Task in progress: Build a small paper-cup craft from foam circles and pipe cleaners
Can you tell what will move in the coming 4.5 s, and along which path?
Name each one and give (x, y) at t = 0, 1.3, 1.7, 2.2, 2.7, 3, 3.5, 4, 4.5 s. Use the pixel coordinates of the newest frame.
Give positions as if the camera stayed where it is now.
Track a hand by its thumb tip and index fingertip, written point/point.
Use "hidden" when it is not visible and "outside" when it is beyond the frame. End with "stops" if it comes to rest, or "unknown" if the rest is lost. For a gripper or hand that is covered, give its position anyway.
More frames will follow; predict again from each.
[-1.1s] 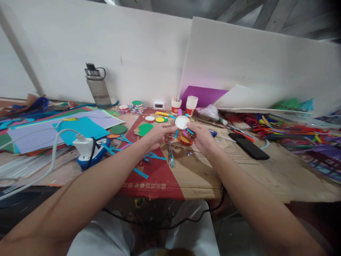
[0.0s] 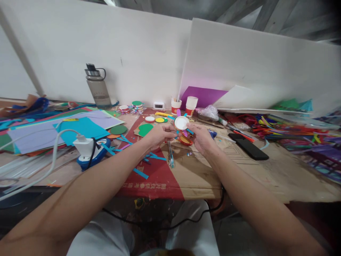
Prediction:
white foam circle craft with colorful strips: (182, 124) (177, 122) (178, 124) (177, 126) (172, 124) (167, 123) (164, 120) (165, 119) (158, 114)
left hand: (180, 136)/(177, 134) (177, 125)/(175, 128) (178, 127)/(178, 129) (176, 128)/(175, 127) (172, 124)/(169, 125) (167, 122)/(163, 124) (163, 120)/(160, 120) (165, 120)/(164, 118) (155, 112)/(155, 113)

